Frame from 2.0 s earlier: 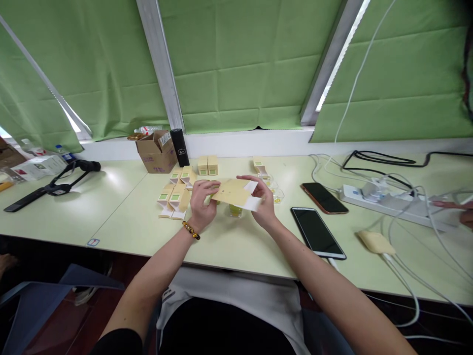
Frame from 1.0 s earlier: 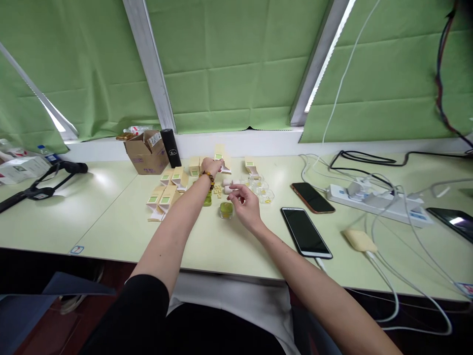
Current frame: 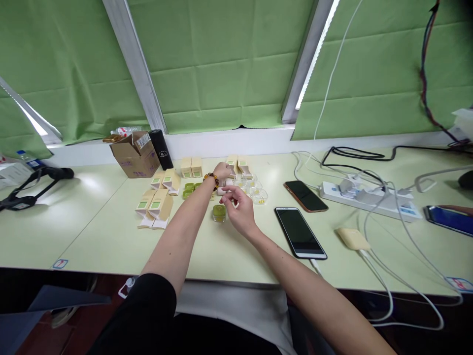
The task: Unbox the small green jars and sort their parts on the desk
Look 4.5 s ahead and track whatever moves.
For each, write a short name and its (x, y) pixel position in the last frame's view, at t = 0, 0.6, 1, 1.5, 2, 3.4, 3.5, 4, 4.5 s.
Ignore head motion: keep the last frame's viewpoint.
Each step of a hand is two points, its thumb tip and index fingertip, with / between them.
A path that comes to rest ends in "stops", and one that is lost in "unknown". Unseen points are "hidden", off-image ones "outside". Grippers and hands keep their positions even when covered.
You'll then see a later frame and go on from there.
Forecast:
small green jar: (219, 212) (219, 212) (219, 212) (218, 206) (211, 199) (213, 201) (213, 203) (205, 198) (192, 189)
clear plastic jar cover: (219, 216) (219, 216) (219, 216) (218, 211) (214, 202) (218, 202) (218, 202) (219, 197) (230, 190)
left hand: (234, 171)/(232, 168) (218, 165)/(220, 159) (205, 200)/(213, 191) (216, 212)/(215, 200) (212, 203)/(205, 198) (208, 202)/(208, 201) (207, 203)/(207, 204) (196, 199)/(196, 201) (187, 187)/(184, 191)
right hand: (224, 198)/(222, 191) (227, 195)/(226, 190) (231, 205)/(225, 198) (229, 209)/(223, 201) (206, 214)/(215, 194) (213, 210)/(216, 194) (214, 210)/(217, 197) (217, 205)/(221, 193) (222, 198)/(235, 183)

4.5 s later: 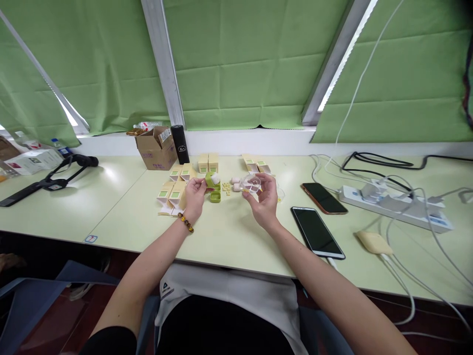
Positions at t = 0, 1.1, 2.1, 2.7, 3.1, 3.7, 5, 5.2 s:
small green jar: (211, 181) (211, 181) (211, 182) (211, 181) (222, 189) (232, 194) stops
clear plastic jar cover: (251, 183) (262, 192) (261, 196) stops
white inner jar cup: (216, 178) (215, 179) (215, 180) (216, 179) (226, 189) (232, 189) (227, 193) (228, 194)
left hand: (208, 179)/(204, 183) (210, 181)/(205, 183) (210, 180)/(205, 183) (210, 180)/(205, 184) (223, 190)/(216, 190) (235, 201)/(231, 202) (229, 198)/(232, 189) (229, 198)/(233, 191)
right hand: (244, 191)/(257, 178) (268, 194)/(265, 198) (276, 198)/(267, 193) (282, 195)/(278, 184) (230, 197)/(232, 181) (231, 199)/(236, 187) (231, 195)/(230, 186) (230, 196)/(228, 185)

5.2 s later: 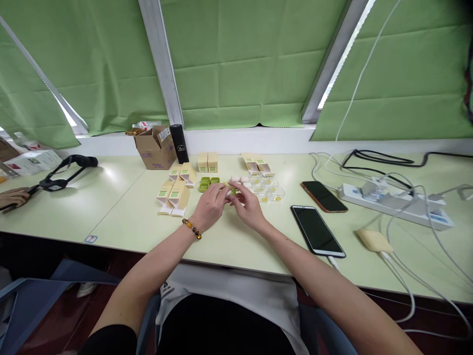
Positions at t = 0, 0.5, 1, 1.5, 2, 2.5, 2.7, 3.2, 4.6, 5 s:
small green jar: (233, 191) (235, 192) (235, 195) (233, 193) (235, 187) (257, 173) (258, 173) (257, 174) (239, 184) (232, 188)
white inner jar cup: (227, 193) (230, 195) (230, 196) (227, 192) (208, 176) (214, 183) (233, 188) (241, 188) hidden hidden
left hand: (228, 197)/(233, 190) (229, 199)/(235, 186) (228, 199)/(234, 190) (225, 196)/(230, 187) (204, 175)/(208, 173) (218, 180)/(213, 173) (234, 191)/(233, 185) (241, 192)/(240, 195) (226, 190)/(227, 178) (226, 193)/(228, 182)
right hand: (229, 195)/(227, 184) (233, 193)/(229, 187) (232, 194)/(226, 189) (230, 199)/(226, 186) (236, 192)/(237, 181) (255, 179)/(261, 168) (256, 178)/(262, 168) (256, 178)/(262, 169) (245, 185)/(246, 178) (240, 187)/(242, 188)

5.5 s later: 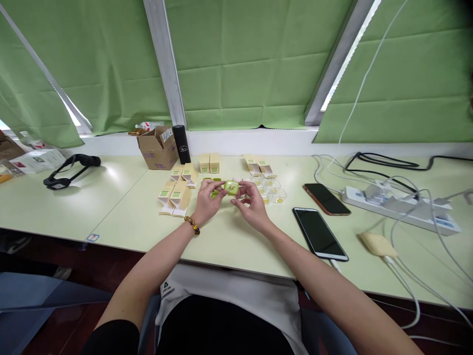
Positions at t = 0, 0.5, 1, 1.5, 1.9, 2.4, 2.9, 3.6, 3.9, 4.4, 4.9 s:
small green jar: (231, 187) (235, 189) (232, 191) (231, 192) (234, 189) (233, 192) (233, 196) (234, 196) (234, 194) (221, 184) (210, 175)
left hand: (226, 190)/(224, 183) (232, 194)/(227, 199) (227, 191)/(228, 188) (226, 192)/(226, 193) (232, 194)/(227, 182) (233, 198)/(232, 184) (234, 201)/(236, 189) (230, 197)/(236, 189) (230, 197)/(235, 188) (222, 189)/(220, 178) (207, 175)/(208, 180)
right hand: (230, 199)/(238, 185) (233, 198)/(238, 184) (233, 199)/(234, 185) (231, 199)/(230, 185) (233, 196)/(235, 180) (234, 198)/(234, 190) (240, 195)/(233, 195) (240, 195)/(236, 196) (240, 195)/(236, 198) (237, 199)/(234, 201) (236, 193)/(233, 195)

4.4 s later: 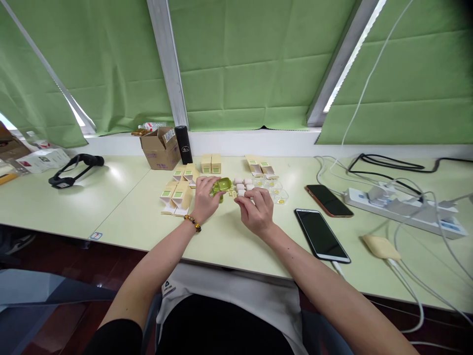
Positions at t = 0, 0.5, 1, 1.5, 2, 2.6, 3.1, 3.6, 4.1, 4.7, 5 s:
small green jar: (223, 184) (211, 176) (206, 177) (206, 176) (206, 191) (207, 196) stops
left hand: (224, 189)/(221, 179) (209, 175)/(210, 180) (203, 174)/(206, 181) (209, 178)/(207, 182) (207, 191)/(203, 197) (205, 199)/(204, 203) (205, 199)/(204, 199) (205, 199)/(204, 199) (201, 186)/(203, 181) (208, 169)/(211, 159) (211, 171)/(214, 162)
right hand: (239, 199)/(235, 201) (238, 193)/(235, 196) (231, 193)/(228, 195) (231, 193)/(228, 194) (225, 212)/(220, 208) (222, 213)/(217, 205) (221, 213)/(217, 204) (221, 213)/(217, 205) (223, 218)/(219, 217) stops

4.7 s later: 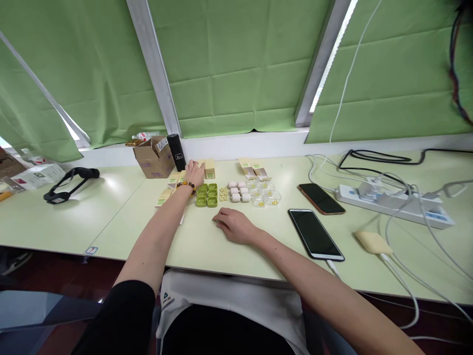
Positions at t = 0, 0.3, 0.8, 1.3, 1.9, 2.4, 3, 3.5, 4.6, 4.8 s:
small yellow carton: (210, 173) (210, 173) (213, 173) (215, 174) (222, 193) (221, 203) (221, 204) (216, 199) (223, 202) (224, 202)
left hand: (202, 176)/(204, 166) (204, 176)/(207, 167) (209, 175)/(210, 171) (214, 172)/(213, 165) (214, 185)/(208, 183) (214, 196)/(211, 191) (220, 206)/(214, 195) (222, 205)/(212, 191) (219, 211)/(225, 200) (218, 210)/(222, 198)
right hand: (219, 223)/(214, 222) (219, 223)/(214, 222) (219, 223)/(214, 221) (219, 223)/(214, 222) (225, 206)/(229, 194) (222, 218)/(224, 195) (220, 216)/(225, 192) (222, 215)/(227, 192) (227, 213)/(225, 193) (232, 209)/(231, 191)

